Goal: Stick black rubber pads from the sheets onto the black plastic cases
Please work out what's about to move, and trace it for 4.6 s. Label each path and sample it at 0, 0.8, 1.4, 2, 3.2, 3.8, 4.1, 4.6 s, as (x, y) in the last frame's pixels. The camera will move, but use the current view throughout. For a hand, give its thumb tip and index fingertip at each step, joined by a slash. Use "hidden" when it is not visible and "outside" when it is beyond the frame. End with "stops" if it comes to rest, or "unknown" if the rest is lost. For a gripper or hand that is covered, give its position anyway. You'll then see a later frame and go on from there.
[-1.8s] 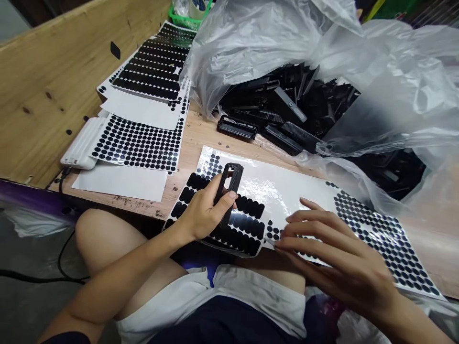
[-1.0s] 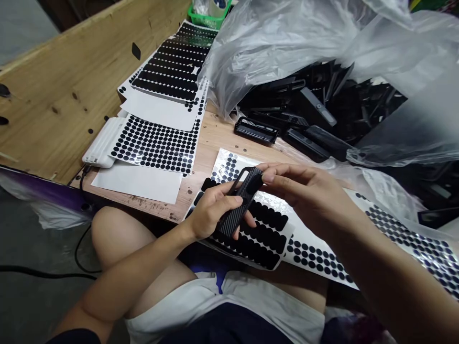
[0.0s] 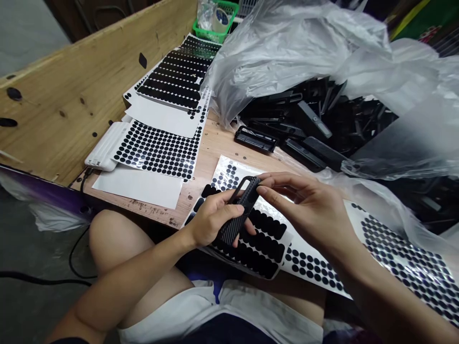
black plastic case: (238, 209) (216, 187) (201, 174) (201, 175) (204, 176) (193, 174) (194, 173) (212, 179)
black plastic case: (255, 140) (264, 144) (220, 189) (222, 188) (225, 193) (213, 183) (213, 184) (229, 201)
left hand: (248, 203)/(254, 200) (229, 178)/(233, 173) (228, 185)/(228, 182) (220, 178)/(232, 180) (226, 182)/(226, 174) (216, 177)/(223, 178) (217, 176)/(224, 180) (228, 192)/(236, 192)
right hand: (256, 188)/(257, 187) (268, 149)/(261, 158) (248, 172)/(245, 178) (237, 172)/(242, 179) (221, 192)/(231, 198) (236, 203)/(233, 206) (233, 207)/(231, 210) (252, 174)/(253, 177)

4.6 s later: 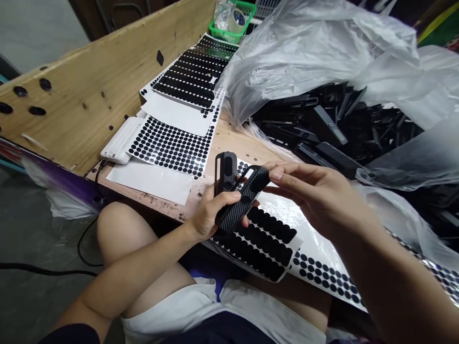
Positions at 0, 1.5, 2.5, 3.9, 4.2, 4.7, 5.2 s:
black plastic case: (226, 177) (224, 176) (223, 176) (221, 176) (214, 170) (207, 171) (205, 170)
black plastic case: (242, 199) (241, 198) (239, 199) (242, 184) (223, 184) (219, 170) (216, 171)
black plastic case: (317, 159) (317, 159) (317, 159) hidden (308, 158) (236, 180) (226, 190)
left hand: (242, 191)/(249, 191) (242, 190)/(246, 186) (241, 189)/(246, 185) (253, 196)/(242, 182) (228, 173)/(233, 171) (240, 179)/(232, 170) (224, 176)/(234, 176)
right hand: (269, 173)/(268, 177) (262, 175)/(263, 178) (258, 173)/(258, 175) (291, 143)/(286, 152) (308, 160)/(314, 158) (242, 183)/(241, 173) (250, 180)/(250, 184)

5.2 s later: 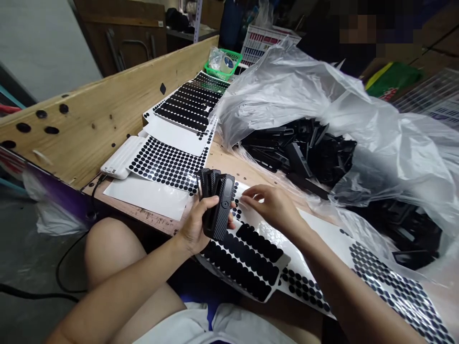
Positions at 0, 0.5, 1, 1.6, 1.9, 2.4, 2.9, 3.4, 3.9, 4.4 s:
black plastic case: (203, 187) (205, 189) (204, 188) (204, 188) (204, 185) (203, 185) (217, 189) stops
black plastic case: (213, 188) (215, 188) (217, 186) (217, 187) (215, 184) (211, 183) (227, 191) stops
black plastic case: (222, 206) (227, 204) (230, 205) (230, 207) (228, 204) (222, 201) (229, 216) stops
left hand: (220, 193)/(229, 194) (224, 191)/(231, 193) (227, 193)/(227, 194) (229, 195)/(228, 195) (225, 191)/(230, 193) (218, 187)/(228, 194) (230, 199)/(237, 213) (230, 199)/(240, 203) (230, 200)/(239, 210) (230, 198)/(238, 206)
right hand: (243, 197)/(243, 201) (240, 194)/(244, 202) (235, 203)/(237, 206) (228, 207)/(238, 208) (239, 194)/(244, 193) (239, 232)/(237, 236) (251, 194)/(252, 198) (247, 195)/(251, 200) (247, 194)/(252, 201) (243, 196)/(248, 199)

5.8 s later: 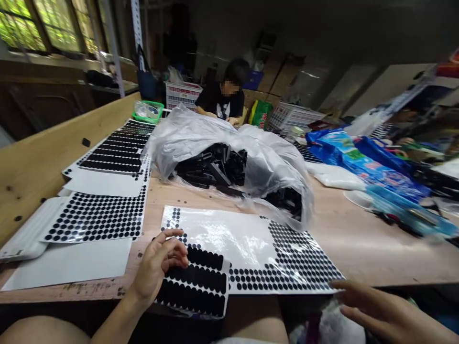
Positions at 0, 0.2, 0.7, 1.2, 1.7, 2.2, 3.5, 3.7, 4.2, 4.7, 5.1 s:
black plastic case: hidden hidden hidden (208, 214) (182, 230) (181, 252) (167, 241) stops
black plastic case: hidden hidden hidden (210, 201) (207, 211) stops
left hand: (182, 236)/(183, 234) (182, 242)/(184, 243) (182, 244)/(186, 247) (175, 236)/(182, 240) (171, 246)/(180, 232) (182, 252)/(190, 247) (163, 234)/(178, 242) (164, 234)/(178, 242) (164, 234)/(178, 242) (164, 235)/(180, 243) (171, 237)/(179, 243)
right hand: (342, 309)/(332, 291) (246, 223)/(242, 220) (199, 182)/(200, 178) (213, 207)/(224, 210) (187, 224)/(185, 238) (183, 226)/(186, 235) (159, 238)/(176, 241) (159, 239)/(176, 241) (160, 238)/(176, 240) (158, 243)/(175, 241) (182, 230)/(191, 225)

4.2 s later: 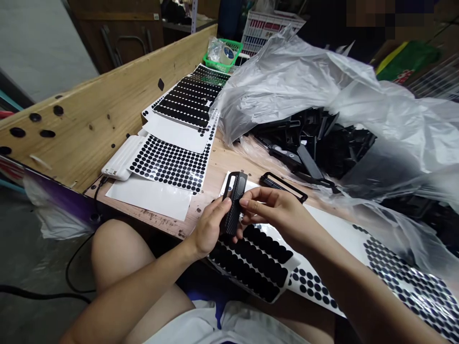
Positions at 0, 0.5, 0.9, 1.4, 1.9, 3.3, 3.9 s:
black plastic case: (232, 203) (234, 204) (235, 204) (217, 194) (247, 212) (248, 217) (248, 217)
sheet of oval black pads: (249, 260) (249, 260) (249, 260) (251, 253) (229, 239) stops
left hand: (233, 195)/(242, 208) (233, 196)/(245, 210) (245, 202)/(245, 210) (215, 184)/(226, 213) (256, 207)/(257, 219) (252, 212)/(257, 215) (254, 213)/(259, 216)
right hand: (237, 199)/(244, 206) (232, 203)/(244, 207) (255, 198)/(266, 196) (262, 238)/(260, 228) (274, 219)/(270, 214) (269, 199)/(271, 206) (267, 197)/(270, 205)

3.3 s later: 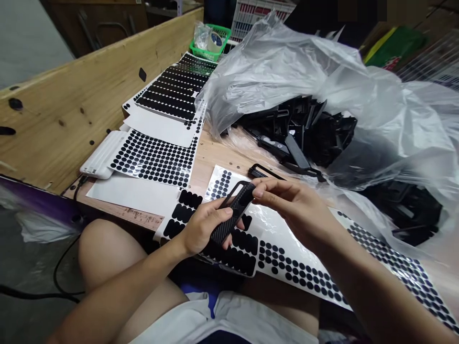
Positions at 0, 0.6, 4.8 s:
right hand: (249, 193)/(253, 199) (248, 191)/(252, 198) (267, 181)/(266, 171)

